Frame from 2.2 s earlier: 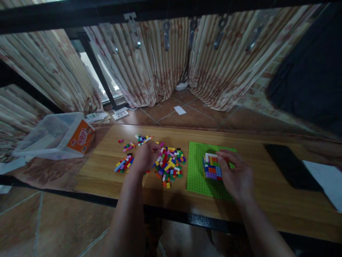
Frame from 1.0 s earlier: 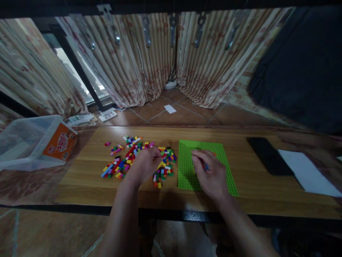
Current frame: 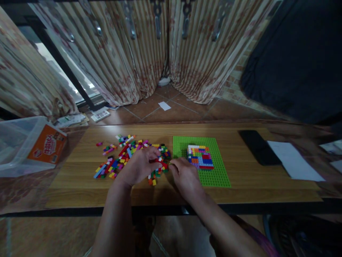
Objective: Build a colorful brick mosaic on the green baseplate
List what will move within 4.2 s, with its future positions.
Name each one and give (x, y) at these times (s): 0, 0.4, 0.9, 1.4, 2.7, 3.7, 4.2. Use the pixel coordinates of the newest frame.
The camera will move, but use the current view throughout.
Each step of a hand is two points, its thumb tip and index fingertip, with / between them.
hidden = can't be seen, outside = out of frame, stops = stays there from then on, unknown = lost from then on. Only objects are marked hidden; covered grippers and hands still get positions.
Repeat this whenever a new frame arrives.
long red brick: (156, 161) (159, 163) (163, 161) (161, 160) (208, 148) stops
left hand: (161, 166)/(161, 159) (165, 168)/(167, 156) (163, 164)/(165, 153) (156, 160)/(160, 159) (188, 162)/(188, 152) (189, 163)/(189, 154) (188, 163)/(190, 154)
right hand: (172, 164)/(168, 167) (170, 162)/(164, 161) (170, 160)/(167, 163) (169, 161)/(165, 159) (211, 150)/(208, 148) (209, 149)/(205, 146) (208, 150)/(205, 146)

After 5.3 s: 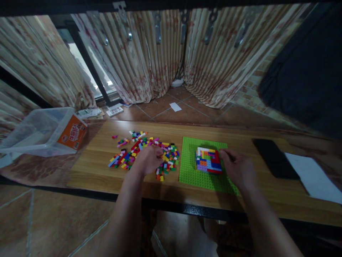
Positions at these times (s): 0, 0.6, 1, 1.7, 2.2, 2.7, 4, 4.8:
yellow brick: hidden hidden hidden (201, 157) (235, 148) (219, 150) (216, 151) hidden
left hand: (160, 160)/(161, 162) (164, 158)/(167, 156) (167, 158)/(169, 160) (200, 161)/(198, 165) (202, 159)/(200, 163) (199, 159)/(198, 162) (197, 161)/(198, 165) (171, 158)/(175, 157)
right hand: (221, 152)/(219, 152) (220, 153)/(217, 153) (220, 153)/(217, 154) (205, 159)/(199, 156) (231, 149)/(227, 153) (219, 152)/(217, 150) (218, 151)/(214, 150) (209, 158)/(213, 145)

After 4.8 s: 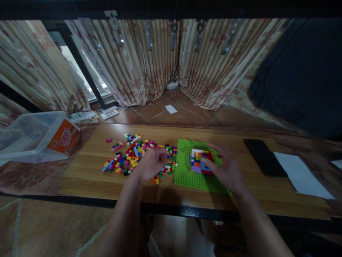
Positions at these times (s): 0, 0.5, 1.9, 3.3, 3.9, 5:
left hand: (166, 160)/(170, 159) (175, 166)/(174, 163) (200, 163)/(200, 162) (217, 180)/(207, 155) (218, 176)/(208, 154) (220, 178)/(211, 155)
right hand: (203, 159)/(207, 147) (197, 171)/(199, 150) (204, 159)/(200, 156) (210, 153)/(207, 154) (213, 151)/(212, 148) (210, 152)/(209, 148)

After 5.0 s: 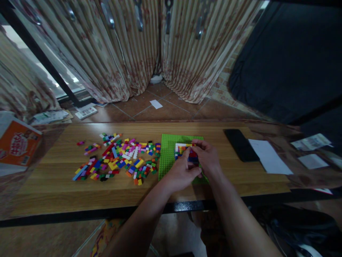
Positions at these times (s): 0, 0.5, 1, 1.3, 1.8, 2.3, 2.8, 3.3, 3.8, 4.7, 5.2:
green baseplate with brick mosaic: (184, 158) (184, 158) (184, 158) (181, 159) (175, 160) (182, 160) (176, 159) stops
yellow brick: hidden (194, 148) (194, 148) (194, 148) (185, 147) (192, 144) (188, 146) stops
left hand: (202, 170)/(194, 149) (202, 169)/(192, 148) (147, 141)/(145, 135) (143, 151)/(149, 145) (138, 153)/(148, 145) (141, 149)/(145, 143) (140, 147)/(147, 141) (139, 146)/(142, 144) (139, 152)/(141, 148) (145, 152)/(147, 147) (170, 154)/(171, 147)
right hand: (192, 146)/(192, 142) (195, 143)/(193, 141) (190, 152)/(191, 144) (189, 153)/(189, 142) (183, 152)/(182, 141) (192, 147)/(191, 141) (186, 148)/(187, 145) (195, 141)/(193, 141) (197, 140)/(194, 141) (192, 142)/(189, 141) (173, 157)/(171, 150)

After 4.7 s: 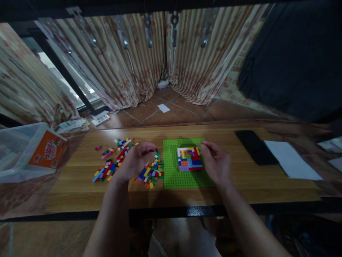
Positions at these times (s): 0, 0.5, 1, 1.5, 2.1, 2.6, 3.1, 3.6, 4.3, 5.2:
small black brick: hidden hidden hidden (184, 150) (200, 145) (211, 142) (196, 148) (189, 150) stops
left hand: (156, 155)/(157, 151) (181, 157)/(181, 150) (185, 159)/(184, 154) (185, 155)/(184, 153) (189, 162)/(186, 161) (179, 155)/(178, 156) (178, 156)/(178, 157) stops
right hand: (202, 145)/(199, 144) (184, 160)/(181, 153) (185, 157)/(183, 155) (183, 159)/(185, 159) (187, 156)/(185, 159) (211, 143)/(208, 142) (198, 150)/(195, 150) (193, 149)/(188, 150) (192, 146)/(191, 143) (199, 143)/(195, 143)

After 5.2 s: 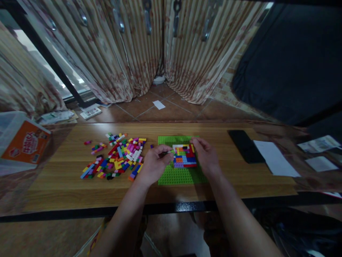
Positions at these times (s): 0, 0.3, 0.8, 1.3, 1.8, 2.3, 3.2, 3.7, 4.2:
small green brick: (173, 152) (174, 152) (179, 150) (199, 141) (199, 153) (193, 153) (193, 151) hidden hidden
right hand: (194, 140)/(190, 141) (200, 140)/(196, 142) (180, 153)/(179, 154) (198, 144)/(195, 146) (200, 152)/(198, 156) (193, 152)/(194, 156) (193, 150)/(193, 156) (197, 145)/(195, 152) (180, 155)/(178, 157)

